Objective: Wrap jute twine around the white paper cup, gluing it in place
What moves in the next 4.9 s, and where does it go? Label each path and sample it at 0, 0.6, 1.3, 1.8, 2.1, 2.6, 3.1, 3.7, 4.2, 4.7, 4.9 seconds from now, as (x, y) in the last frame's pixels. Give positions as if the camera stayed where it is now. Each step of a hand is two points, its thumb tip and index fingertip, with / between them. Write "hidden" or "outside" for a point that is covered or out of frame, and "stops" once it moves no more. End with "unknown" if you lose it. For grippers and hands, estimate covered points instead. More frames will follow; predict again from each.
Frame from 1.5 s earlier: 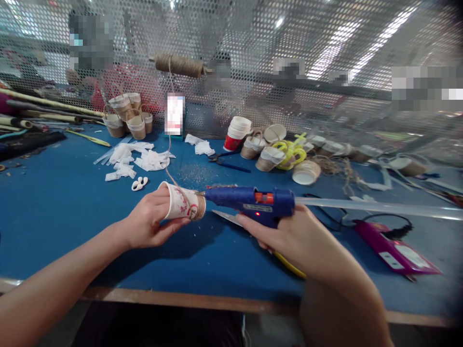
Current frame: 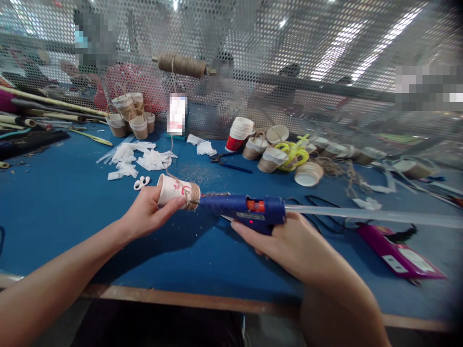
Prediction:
white paper cup partly wrapped in twine: (179, 193) (180, 195) (194, 223) (188, 216) (189, 218) (190, 220) (189, 217) (188, 215) (177, 195) (181, 192) (178, 191)
blue hot glue gun: (249, 198) (247, 175) (245, 189) stops
jute twine strand: (170, 166) (170, 166) (178, 180) (229, 170) (225, 171) (218, 172) (214, 174) (207, 175) (172, 167) (172, 163) (172, 161)
left hand: (183, 200)/(183, 208) (184, 195)/(187, 197) (195, 237)/(188, 242) (194, 214)/(198, 214) (197, 219)/(201, 218) (193, 230)/(192, 236) (190, 229)/(181, 240) (189, 225)/(187, 232) (182, 183)/(187, 188) (189, 200)/(190, 195) (182, 188)/(183, 189)

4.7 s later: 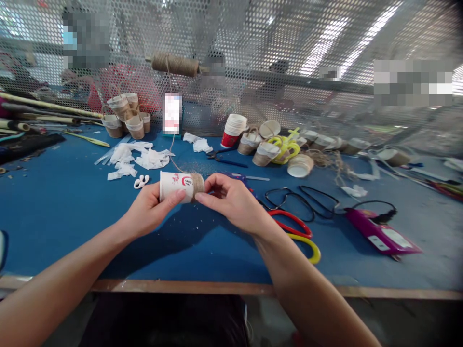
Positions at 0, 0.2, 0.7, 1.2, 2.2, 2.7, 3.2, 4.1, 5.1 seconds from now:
white paper cup partly wrapped in twine: (182, 187) (179, 186) (189, 198) (184, 198) (181, 204) (179, 199) (180, 195) (177, 191) (175, 190)
blue hot glue gun: (241, 181) (241, 181) (241, 181) (241, 181) (241, 181) (235, 179) (242, 175) (237, 191) (234, 199)
jute twine strand: (171, 160) (172, 158) (186, 166) (180, 165) (178, 168) (175, 164) stops
left hand: (190, 195)/(190, 190) (182, 183)/(183, 185) (191, 206)/(193, 204) (190, 202)/(192, 195) (188, 197)/(186, 203) (184, 197)/(175, 210) (183, 197)/(178, 210) (182, 193)/(177, 205) (180, 190)/(169, 205)
right hand: (195, 194)/(204, 194) (196, 198)/(203, 198) (205, 177)/(200, 183) (195, 200)/(191, 183) (220, 166)/(216, 170) (238, 187)/(240, 187) (223, 187)/(224, 188) (222, 203)/(237, 217) (221, 211)/(235, 222)

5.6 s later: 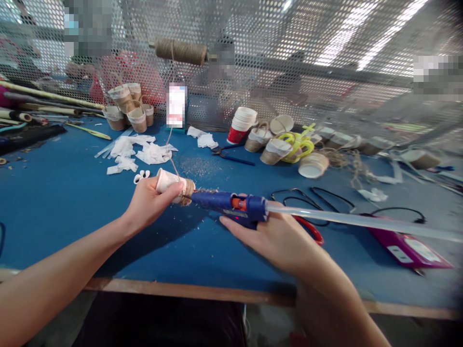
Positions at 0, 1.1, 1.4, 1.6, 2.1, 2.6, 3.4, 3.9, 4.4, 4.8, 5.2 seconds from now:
blue hot glue gun: (234, 204) (245, 195) (247, 196) (246, 194) (248, 195) (242, 203) (234, 209) (245, 200) (241, 189) (250, 164) (238, 175)
left hand: (181, 185)/(177, 197) (184, 194)/(176, 209) (184, 193)/(180, 206) (185, 197)/(180, 210) (185, 195)/(177, 210) (182, 189)/(170, 204) (182, 187)/(173, 200) (183, 190)/(176, 204) (185, 194)/(182, 203) (180, 190)/(165, 204) (181, 191)/(162, 205)
right hand: (226, 212)/(223, 219) (228, 205)/(247, 224) (230, 207)/(245, 224) (232, 207)/(245, 225) (234, 210)/(244, 228) (230, 212)/(236, 224) (228, 217)/(228, 225) (233, 210)/(237, 219) (224, 201)/(239, 212) (239, 170)/(243, 176) (234, 174)/(243, 184)

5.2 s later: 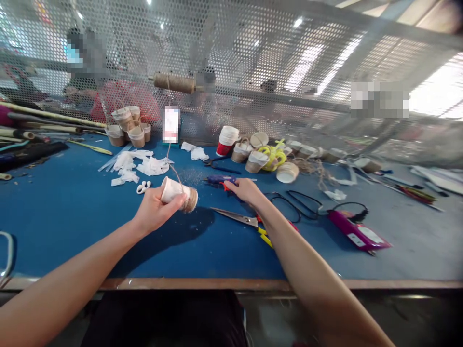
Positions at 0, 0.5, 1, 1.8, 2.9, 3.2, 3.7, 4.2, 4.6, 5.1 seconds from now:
white paper cup partly wrapped in twine: (179, 196) (184, 201) (185, 203) (187, 207) (184, 201) (178, 194) (181, 192) (181, 188) (179, 190) (183, 195)
jute twine strand: (171, 165) (184, 164) (208, 164) (203, 170) (184, 169) (175, 168) (177, 165) (179, 161) (178, 164) (182, 166)
left hand: (182, 197)/(166, 209) (188, 204)/(179, 213) (192, 198)/(190, 201) (191, 207)/(190, 211) (187, 199)/(187, 202) (184, 186)/(184, 190) (184, 192)/(188, 191) (178, 184)/(179, 186) (185, 190)/(182, 185) (191, 200)/(186, 194)
right hand: (224, 182)/(232, 190) (182, 182)/(181, 185) (201, 179)/(203, 184) (197, 183)/(200, 188) (202, 177)/(198, 183) (187, 201)/(192, 182) (193, 190)/(199, 189) (194, 193)/(202, 197) (191, 197)/(200, 199) (200, 181)/(188, 183)

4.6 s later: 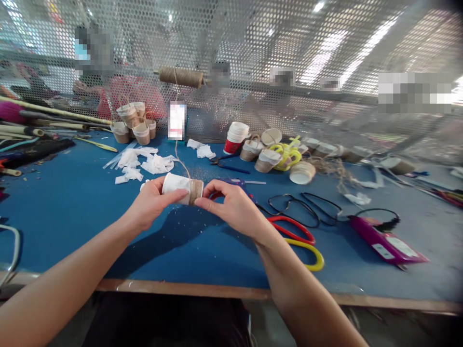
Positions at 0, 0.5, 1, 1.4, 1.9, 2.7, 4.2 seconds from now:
white paper cup partly wrapped in twine: (182, 190) (187, 196) (185, 205) (183, 204) (181, 198) (186, 192) (186, 192)
left hand: (188, 190)/(186, 185) (195, 201)/(190, 194) (195, 199)/(186, 208) (191, 197)/(184, 203) (187, 192)/(181, 200) (188, 194)/(188, 196) (188, 195)/(189, 195)
right hand: (196, 198)/(205, 200) (205, 181)/(192, 183) (201, 185)/(187, 192) (211, 177)/(205, 179) (239, 192)/(244, 190) (229, 200)/(238, 209) (229, 204)/(250, 219)

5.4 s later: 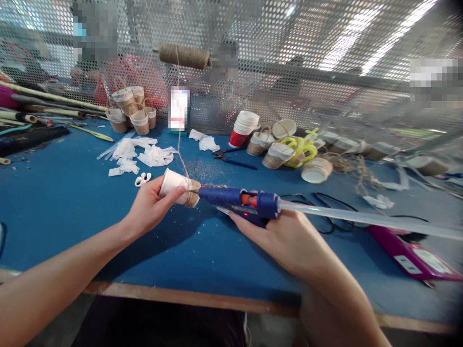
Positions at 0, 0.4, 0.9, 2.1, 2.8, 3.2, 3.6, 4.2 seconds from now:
blue hot glue gun: (244, 202) (249, 198) (247, 190) hidden hidden hidden hidden (243, 172)
jute twine strand: (182, 161) (182, 161) (182, 161) (179, 141) (205, 138) (210, 140) (207, 146) (199, 147)
left hand: (184, 188)/(183, 193) (184, 191)/(185, 193) (183, 196)/(185, 194) (184, 189)/(187, 190) (182, 188)/(185, 193) (186, 187)/(186, 193) (185, 193)/(184, 199) (181, 198)/(179, 207)
right hand: (232, 211)/(229, 208) (234, 210)/(240, 217) (234, 202)/(253, 218) unknown

